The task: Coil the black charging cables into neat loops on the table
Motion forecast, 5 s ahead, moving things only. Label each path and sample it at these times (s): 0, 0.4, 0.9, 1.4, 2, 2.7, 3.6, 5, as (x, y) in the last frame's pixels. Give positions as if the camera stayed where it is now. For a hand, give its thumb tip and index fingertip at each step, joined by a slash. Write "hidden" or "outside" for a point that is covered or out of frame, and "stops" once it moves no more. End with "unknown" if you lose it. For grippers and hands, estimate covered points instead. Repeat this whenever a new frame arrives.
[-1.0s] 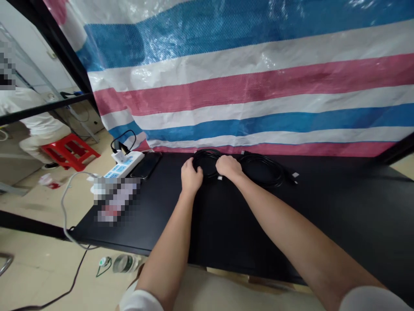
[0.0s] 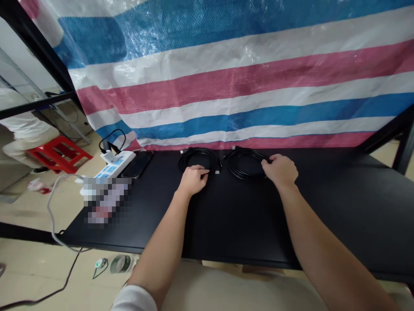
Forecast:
black charging cable: (247, 163) (247, 163) (247, 163) (252, 162) (252, 162) (247, 162) (239, 155) (235, 155)
left hand: (206, 175)/(211, 174) (206, 173)/(207, 174) (201, 167)/(202, 166) stops
right hand: (262, 162)/(265, 159) (269, 162)/(267, 161) (266, 164)/(265, 163) (272, 156)/(267, 158) (267, 160)/(272, 161) (258, 162)/(263, 165) (287, 148)/(275, 152) (297, 145)/(306, 153)

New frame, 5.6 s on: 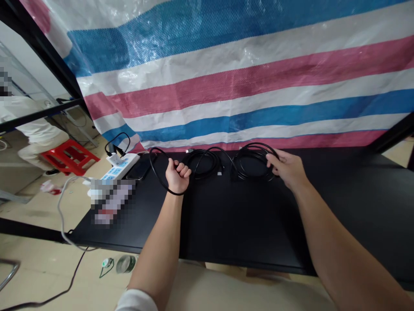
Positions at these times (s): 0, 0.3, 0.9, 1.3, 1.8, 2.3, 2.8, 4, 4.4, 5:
black charging cable: (232, 161) (238, 153) (240, 154) (226, 155) (240, 152) (232, 163) (198, 158) (203, 160) stops
black charging cable: (252, 168) (252, 168) (252, 168) (252, 168) (252, 168) (252, 168) (252, 168) (252, 168) (253, 163) (262, 161)
left hand: (169, 157)/(175, 166) (174, 156)/(178, 164) (193, 153)/(192, 168) (196, 155)/(196, 171) (199, 158)/(199, 157) (217, 163)/(216, 169) (187, 162)/(181, 159) (209, 175)/(214, 172) (209, 172)/(210, 175) (211, 167)/(208, 158)
right hand: (263, 153)/(268, 160) (269, 147)/(272, 155) (274, 141)/(269, 156) (214, 193)/(230, 167) (257, 147)/(261, 163) (260, 146)/(254, 168) (210, 154)/(210, 162) (253, 158)/(250, 158) (265, 167)/(272, 168) (276, 148)/(277, 152)

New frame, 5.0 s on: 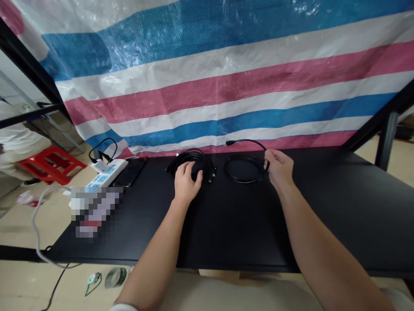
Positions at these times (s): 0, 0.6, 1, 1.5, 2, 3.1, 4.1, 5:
black charging cable: (245, 165) (235, 178) (240, 188) (236, 199) (228, 163) (243, 159) (207, 165) (185, 164)
left hand: (200, 171)/(197, 163) (209, 173)/(210, 174) (205, 176)/(196, 189) (184, 167)/(185, 184) (143, 160)/(158, 175) (191, 161)/(189, 171) (188, 162)/(183, 166) (186, 174)/(179, 169)
right hand: (261, 151)/(262, 154) (268, 145)/(255, 153) (253, 167)/(241, 163) (248, 168)/(250, 170) (296, 141)/(293, 154) (269, 139)/(270, 158) (219, 164)/(222, 174) (188, 170)/(192, 171)

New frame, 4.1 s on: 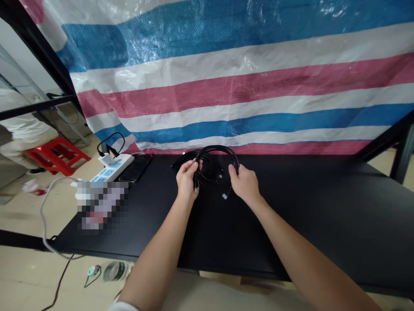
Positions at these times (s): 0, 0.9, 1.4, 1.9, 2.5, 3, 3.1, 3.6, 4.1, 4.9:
black charging cable: hidden (192, 166) (220, 170) (249, 167) (253, 168) (253, 168) (253, 168) (253, 168) hidden hidden
black charging cable: hidden (190, 165) (218, 170) (249, 167) (255, 167) stops
black charging cable: (217, 165) (193, 163) (220, 168) (249, 164) (250, 165) (254, 166) (254, 166) (252, 166) (253, 160) (231, 160)
black charging cable: hidden (192, 168) (220, 172) (249, 169) (253, 170) (253, 170) (253, 170) (253, 170) hidden hidden
left hand: (197, 161)/(191, 164) (192, 173)/(185, 167) (186, 165)/(180, 161) (187, 169)/(185, 166) (185, 167)/(185, 165) (182, 167)/(183, 167) (181, 168)/(182, 167) (184, 172)/(180, 174) (191, 170)/(190, 170) (191, 156)/(190, 173)
right hand: (228, 165)/(229, 175) (195, 169)/(198, 170) (220, 184)/(220, 181) (252, 178)/(256, 177) (267, 160)/(267, 160) (294, 160)/(291, 160) (292, 161)/(289, 161) (274, 160)/(273, 164) (274, 154)/(272, 161) (311, 147)/(288, 158)

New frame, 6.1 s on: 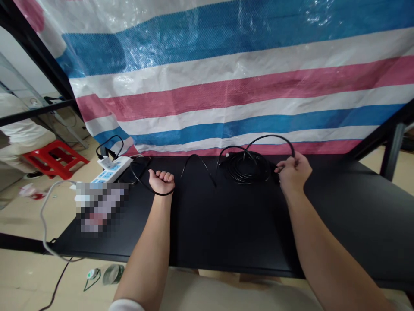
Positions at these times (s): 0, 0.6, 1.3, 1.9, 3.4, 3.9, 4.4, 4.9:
black charging cable: (223, 160) (215, 161) (220, 159) (219, 162) (211, 172) (199, 182) (197, 176) (199, 169)
left hand: (147, 170)/(156, 178) (147, 164)/(156, 178) (165, 159)/(171, 173) (188, 166)/(193, 173) (190, 164)/(192, 170) (188, 172)/(185, 174) (203, 195)/(209, 191) (199, 185)/(197, 172)
right hand: (285, 154)/(285, 154) (235, 166)/(249, 161) (227, 170)/(242, 169) (237, 174)/(236, 172) (215, 172)/(221, 180) (205, 187)/(207, 177) (206, 191)/(205, 173) (234, 170)/(231, 164)

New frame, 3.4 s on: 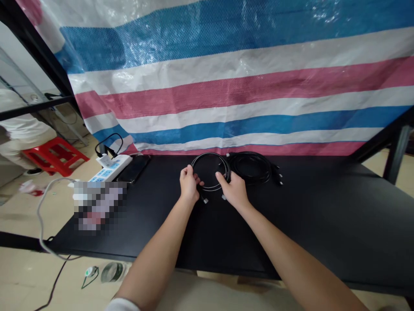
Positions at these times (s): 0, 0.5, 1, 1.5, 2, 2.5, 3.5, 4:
black charging cable: (250, 168) (250, 168) (250, 168) (250, 168) (249, 168) (249, 167) (241, 159) (227, 162)
black charging cable: (211, 172) (199, 182) (197, 176) (199, 169) stops
left hand: (190, 163)/(191, 170) (187, 172)/(185, 174) (202, 195)/(208, 192) (199, 185)/(197, 172) (201, 175)/(194, 166) (198, 174)/(195, 167) (218, 176)/(216, 172) (169, 159)/(174, 174)
right hand: (214, 172)/(221, 181) (205, 188)/(206, 177) (205, 191)/(204, 173) (234, 170)/(232, 165) (265, 167)/(267, 167) (268, 160)/(269, 166) (258, 160)/(261, 164) (268, 164)/(267, 162)

